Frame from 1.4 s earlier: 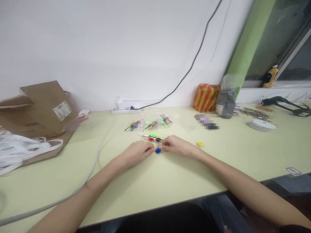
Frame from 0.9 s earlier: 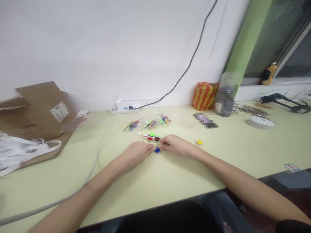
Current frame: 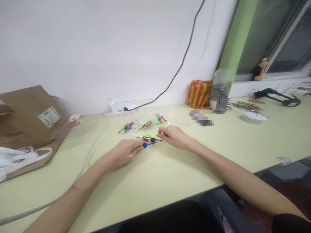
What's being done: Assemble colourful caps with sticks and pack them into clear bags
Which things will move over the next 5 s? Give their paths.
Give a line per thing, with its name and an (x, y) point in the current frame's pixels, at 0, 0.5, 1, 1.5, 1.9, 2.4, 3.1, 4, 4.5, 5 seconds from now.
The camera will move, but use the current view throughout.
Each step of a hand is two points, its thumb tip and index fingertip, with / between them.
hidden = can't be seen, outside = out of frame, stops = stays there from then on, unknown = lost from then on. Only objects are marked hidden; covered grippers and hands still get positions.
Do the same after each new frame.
blue cap: (145, 145) (139, 145) (138, 145) stops
blue stick: (151, 144) (132, 147) (134, 146) stops
yellow cap: (195, 142) (196, 143) (168, 149) (152, 155) (147, 150) stops
yellow stick: hidden (178, 141) (179, 140) (180, 139) (181, 140) (153, 136) (147, 145) (147, 147) stops
left hand: (143, 147)/(140, 153) (140, 146)/(134, 146) (150, 149)/(146, 152) (153, 158)/(152, 157) (149, 154)/(151, 150) (149, 144)/(149, 135) (142, 145)/(145, 147) (145, 148)/(143, 154) stops
right hand: (158, 135)/(161, 138) (195, 146)/(193, 140) (173, 155)/(168, 155) (178, 138)/(178, 138) (183, 141)/(182, 142) (159, 137)/(161, 139) (151, 147)/(151, 147) (150, 148)/(152, 150) (151, 149)/(152, 150) (151, 150)/(152, 153)

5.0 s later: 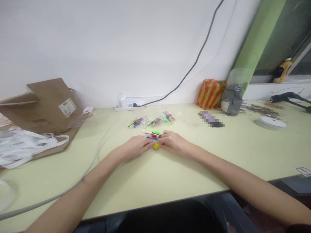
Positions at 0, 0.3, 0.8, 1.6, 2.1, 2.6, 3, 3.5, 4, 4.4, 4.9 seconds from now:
clear plastic bag: hidden hidden hidden (179, 107) (148, 122) (150, 127) (153, 128) (155, 129) (153, 131) (154, 131) (161, 131)
left hand: (155, 145)/(151, 151) (154, 144)/(149, 151) (156, 147)/(152, 151) (157, 138)/(158, 140) (148, 126)/(153, 116) (144, 127)/(150, 123) (147, 130)/(156, 122) (149, 131)/(158, 124) (146, 128)/(155, 122) (137, 130)/(154, 117) (142, 129)/(158, 118)
right hand: (159, 145)/(160, 149) (160, 145)/(161, 148) (161, 137)/(162, 140) (184, 113)/(182, 115) (161, 138)/(152, 132) (165, 136)/(153, 130) (162, 136)/(154, 129) (164, 131)/(163, 134) (161, 135)/(156, 132) (164, 135)/(158, 136) (160, 140)/(149, 133)

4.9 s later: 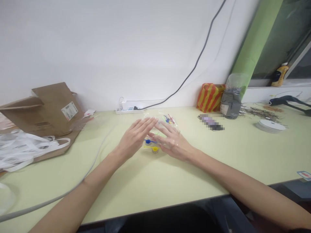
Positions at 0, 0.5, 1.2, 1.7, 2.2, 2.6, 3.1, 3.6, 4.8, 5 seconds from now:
green cap with stick: (156, 136) (156, 136) (156, 136) (156, 136) (157, 136) (164, 128) (163, 122) (153, 135) (146, 134) (145, 133)
black cap with stick: (161, 140) (161, 140) (161, 140) (161, 140) (161, 140) (161, 140) (161, 140) hidden (170, 121) (166, 123)
clear plastic bag: (161, 134) (167, 140) (154, 135) (146, 125) (146, 125) (146, 125) (145, 125) (153, 132) (150, 127) (149, 126)
left hand: (143, 132)/(158, 121) (149, 139)/(167, 131) (149, 138)/(157, 122) (143, 130)/(144, 111) (142, 131)/(144, 112) (140, 130)/(143, 112) (138, 130)/(140, 111) (147, 135)/(154, 117) (145, 135)/(145, 114) (144, 135)/(145, 114)
right hand: (161, 143)/(150, 136) (158, 148)/(151, 142) (162, 145)/(151, 140) (165, 136)/(166, 137) (163, 135)/(162, 140) (169, 129)/(167, 131) (171, 126)/(168, 125) (161, 137)/(159, 137) (178, 122)/(175, 125) (176, 123)/(172, 126)

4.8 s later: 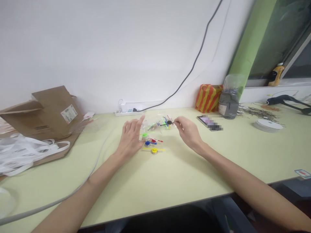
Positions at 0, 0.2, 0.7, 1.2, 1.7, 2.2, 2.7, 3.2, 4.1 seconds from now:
green cap with stick: (145, 135) (144, 134) (150, 139) (145, 135) (145, 135) (145, 136) (145, 136) (144, 139) hidden
black cap with stick: (169, 122) (165, 124) (151, 136) (144, 137) (143, 138) hidden hidden hidden hidden
red cap with stick: (154, 141) (154, 141) (154, 141) (154, 141) (156, 138) (168, 123) (159, 128) (163, 128) hidden
clear plastic bag: (149, 128) (148, 128) (154, 134) (150, 128) (149, 129) (150, 129) (150, 129) (148, 130) (152, 132)
left hand: (144, 137)/(144, 116) (144, 137)/(144, 116) (153, 141)/(152, 120) (146, 137)/(144, 116) (145, 137)/(144, 116) (144, 138)/(144, 116) (145, 138)/(145, 117) (143, 137)/(143, 117) (149, 139)/(150, 119)
right hand: (177, 124)/(174, 126) (174, 125)/(170, 127) (164, 135)/(161, 137) (167, 142)/(162, 146) (166, 140)/(159, 141) (176, 125)/(171, 124) (169, 130)/(163, 131) (173, 130)/(168, 131) (159, 148)/(149, 137)

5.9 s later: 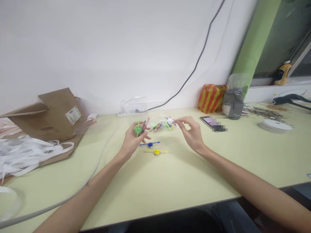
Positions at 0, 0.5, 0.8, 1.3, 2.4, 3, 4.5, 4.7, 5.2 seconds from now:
blue cap: (150, 144) (150, 144) (150, 144) (150, 144) (165, 129) (160, 132) (141, 123) (143, 125) (155, 134)
blue stick: (155, 143) (155, 143) (155, 143) (155, 143) (168, 128) (164, 131) (141, 118) (144, 119) (161, 130)
yellow cap: (157, 152) (157, 152) (157, 152) (157, 152) (157, 152) (157, 152) (158, 150) (165, 142) (171, 126)
yellow stick: (162, 151) (162, 151) (162, 151) (162, 151) (162, 151) (162, 151) (163, 149) (166, 139) (173, 127)
green cap with stick: (138, 130) (142, 135) (145, 137) (146, 137) (139, 130) (146, 138) (138, 133) (139, 133) (147, 137)
black cap with stick: (142, 131) (146, 134) (149, 135) hidden hidden hidden hidden hidden hidden
white cap with stick: (170, 121) (164, 126) (162, 132) hidden (142, 125) hidden hidden hidden hidden
clear plastic bag: (139, 116) (152, 129) (155, 132) (154, 131) (142, 119) (156, 135) (140, 121) (142, 122) (156, 132)
left hand: (150, 131)/(146, 124) (145, 138)/(149, 125) (147, 139)/(152, 126) (150, 138)/(153, 127) (150, 131)/(146, 126) (147, 140)/(152, 131) (150, 132)/(145, 130) (151, 134)/(147, 130) (150, 142)/(154, 131)
right hand: (178, 122)/(174, 123) (176, 133)/(168, 133) (167, 140)/(160, 139) (167, 141)/(158, 132) (173, 128)/(170, 130) (172, 135)/(166, 135) (166, 149)/(161, 151) (168, 138)/(165, 140) (184, 126)/(179, 126)

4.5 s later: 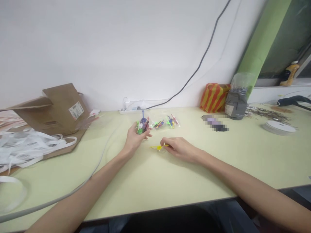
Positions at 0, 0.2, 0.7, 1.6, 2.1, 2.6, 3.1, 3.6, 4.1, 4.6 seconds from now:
blue cap: (143, 120) (145, 122) (157, 132) (160, 129) (167, 143) (165, 150) (165, 153) (167, 156) (173, 146) (194, 120)
blue stick: (143, 115) (146, 116) (163, 128) (166, 134) (169, 138) (169, 146) (169, 147) (171, 151) (175, 140) hidden
yellow cap: (159, 148) (166, 140) (174, 124) (155, 129) (159, 141) (158, 146) (157, 148) (159, 152) (167, 146) hidden
yellow stick: (164, 146) (168, 136) (176, 124) (158, 125) (161, 136) (161, 142) (160, 144) (162, 147) (168, 139) hidden
green cap with stick: (140, 130) (140, 130) (149, 135) (151, 135) (155, 151) (152, 156) (152, 157) (154, 160) (167, 154) (190, 121)
black cap with stick: hidden hidden hidden (155, 135) (159, 153) (157, 160) (156, 160) (158, 164) (168, 160) (192, 123)
red cap with stick: (146, 127) (146, 128) hidden hidden (165, 150) (163, 157) (162, 159) (163, 165) (173, 155) (194, 123)
white cap with stick: hidden hidden hidden hidden (160, 145) (159, 152) (159, 153) (163, 156) hidden hidden
clear plastic bag: (142, 118) (144, 119) (158, 130) (157, 129) (161, 148) (159, 152) (159, 154) (160, 159) (171, 150) (192, 120)
left hand: (152, 130)/(147, 127) (152, 131)/(149, 127) (151, 139)/(156, 128) (160, 137)/(160, 128) (161, 136)/(164, 135) (156, 132)/(158, 130) (160, 135)/(151, 135) (165, 140)/(164, 144) (163, 135)/(163, 141) (154, 130)/(155, 135)
right hand: (167, 147)/(162, 148) (169, 136)/(166, 138) (187, 124)/(181, 124) (180, 126)/(178, 118) (166, 135)/(169, 142) (170, 130)/(168, 130) (169, 133)/(169, 132) (162, 140)/(166, 144) (170, 129)/(172, 132) (189, 107)/(191, 110)

